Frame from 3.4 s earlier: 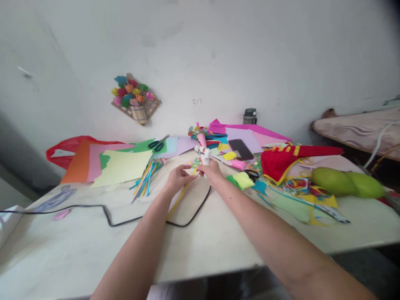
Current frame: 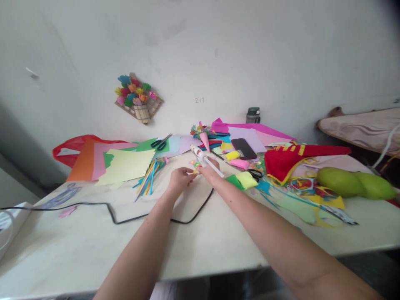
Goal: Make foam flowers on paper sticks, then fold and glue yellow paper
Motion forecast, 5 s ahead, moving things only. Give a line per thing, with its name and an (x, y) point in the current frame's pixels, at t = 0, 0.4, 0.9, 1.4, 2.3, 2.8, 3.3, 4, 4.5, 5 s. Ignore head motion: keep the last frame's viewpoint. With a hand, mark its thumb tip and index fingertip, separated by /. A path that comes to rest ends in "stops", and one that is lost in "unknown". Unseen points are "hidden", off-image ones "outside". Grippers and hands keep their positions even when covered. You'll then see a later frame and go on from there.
white hot glue gun: (200, 155) (207, 153) (210, 150) (211, 152) (207, 155) stops
yellow paper stick: (187, 182) (188, 175) (176, 183) (175, 183) (176, 182) (176, 182) (176, 182) (176, 182) (176, 182) (169, 181)
left hand: (198, 174)/(194, 174) (193, 171)/(193, 173) (188, 167)/(186, 168) (185, 167)/(184, 169) (186, 168)/(185, 171) (186, 168)/(186, 171) (186, 168)/(186, 170) (187, 168)/(186, 171) (186, 168)/(186, 171) (178, 163)/(177, 165)
right hand: (198, 168)/(199, 165) (197, 162)/(201, 160) (203, 157)/(205, 160) (205, 157)/(209, 165) (202, 163)/(209, 170) (202, 164)/(211, 171) (203, 163)/(211, 170) (203, 165)/(211, 171) (202, 164)/(211, 171) (199, 164)/(205, 170)

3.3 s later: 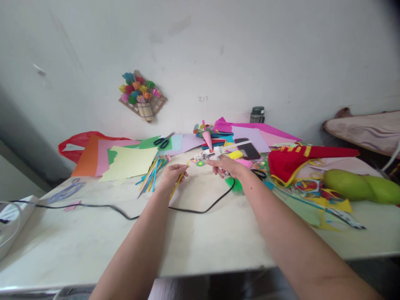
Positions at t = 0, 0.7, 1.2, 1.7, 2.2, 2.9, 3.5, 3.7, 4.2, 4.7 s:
white hot glue gun: (210, 154) (210, 154) (210, 154) (207, 155) (186, 168) (181, 169) (175, 165) stops
yellow paper stick: (178, 180) (178, 180) (178, 180) (172, 179) (163, 174) (175, 174) (185, 178) (185, 178) (186, 179) (187, 182)
left hand: (189, 166)/(188, 169) (189, 167)/(188, 169) (189, 166)/(188, 169) (181, 161)/(180, 163) (168, 156)/(169, 158) (183, 160)/(182, 163) (193, 164)/(194, 165) (194, 165)/(194, 166) (195, 165)/(195, 167) (198, 166)/(195, 169)
right hand: (206, 162)/(214, 169) (205, 163)/(213, 170) (205, 162)/(214, 170) (202, 163)/(207, 169) (193, 174)/(189, 165) (184, 167)/(184, 167) (213, 161)/(212, 160) (212, 162)/(212, 163) (213, 161)/(211, 164) (209, 156)/(207, 158)

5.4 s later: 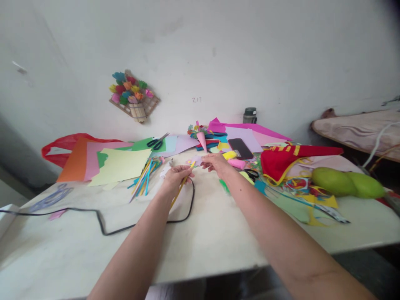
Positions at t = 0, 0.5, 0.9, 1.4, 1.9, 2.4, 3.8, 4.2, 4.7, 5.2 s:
right hand: (202, 159)/(201, 161) (201, 160)/(200, 163) (200, 161)/(200, 163) (200, 162)/(200, 163) (200, 162)/(200, 163) (198, 161)/(198, 165) (197, 167)/(194, 164) (196, 168)/(193, 164) (197, 167)/(193, 166) (197, 168)/(194, 170)

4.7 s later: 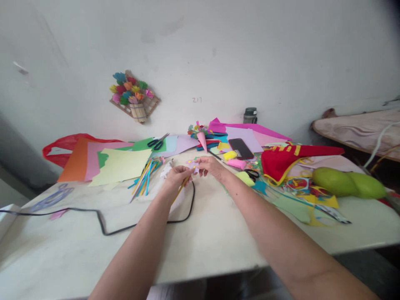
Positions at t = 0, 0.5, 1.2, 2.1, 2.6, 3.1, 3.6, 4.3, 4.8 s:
yellow paper stick: (183, 184) (183, 184) (183, 183) (183, 183) (183, 183) (164, 189) (162, 183) (179, 184) (179, 186)
right hand: (197, 168)/(193, 166) (197, 168)/(194, 170) (196, 169)/(194, 169) (196, 169)/(192, 168) (196, 169)/(193, 168) (201, 155)/(199, 167) (197, 161)/(198, 166) (198, 161)/(201, 165) (196, 163)/(198, 167)

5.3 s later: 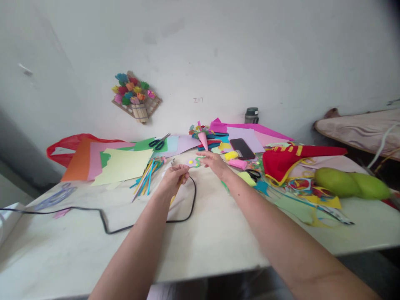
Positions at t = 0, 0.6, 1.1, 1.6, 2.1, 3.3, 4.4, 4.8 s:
yellow paper stick: (179, 185) (177, 189) (177, 189) (178, 189) (177, 189) (175, 186) (157, 159) hidden
lilac foam flower with yellow center: (191, 163) (189, 164) (189, 163) (188, 163) (187, 160) (174, 154) (159, 136) hidden
left hand: (190, 167)/(187, 171) (188, 166)/(190, 166) (188, 166)/(189, 166) (189, 166)/(187, 166) (190, 165)/(189, 165) (178, 158)/(176, 161) (159, 159)/(160, 164) (147, 169)/(146, 172)
right hand: (199, 160)/(194, 155) (197, 168)/(187, 163) (197, 170)/(186, 164) (196, 171)/(184, 163) (195, 170)/(186, 154) (191, 166)/(188, 162) (191, 176)/(188, 176) (190, 170)/(191, 172)

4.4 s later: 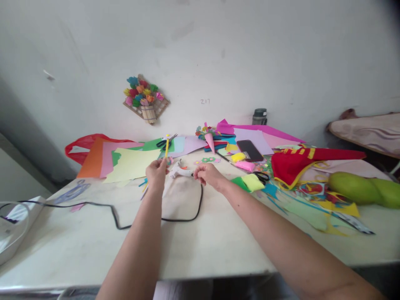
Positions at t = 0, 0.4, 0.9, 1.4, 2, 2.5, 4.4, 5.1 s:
bunch of blue and yellow paper sticks with foam flowers: (146, 182) (146, 182) (156, 170) (158, 170) (157, 161) (160, 166) (170, 151) (159, 154)
left hand: (168, 158)/(168, 163) (156, 168)/(154, 171) (160, 172)/(149, 171) (156, 182)/(154, 179) (155, 170)/(153, 171) (155, 175)/(152, 173) (177, 161)/(169, 167) (160, 163)/(156, 171)
right hand: (198, 176)/(195, 176) (197, 170)/(198, 172) (197, 170)/(198, 174) (197, 171)/(198, 175) (197, 172)/(197, 175) (196, 173)/(196, 176) (198, 169)/(199, 173) (199, 167)/(201, 170)

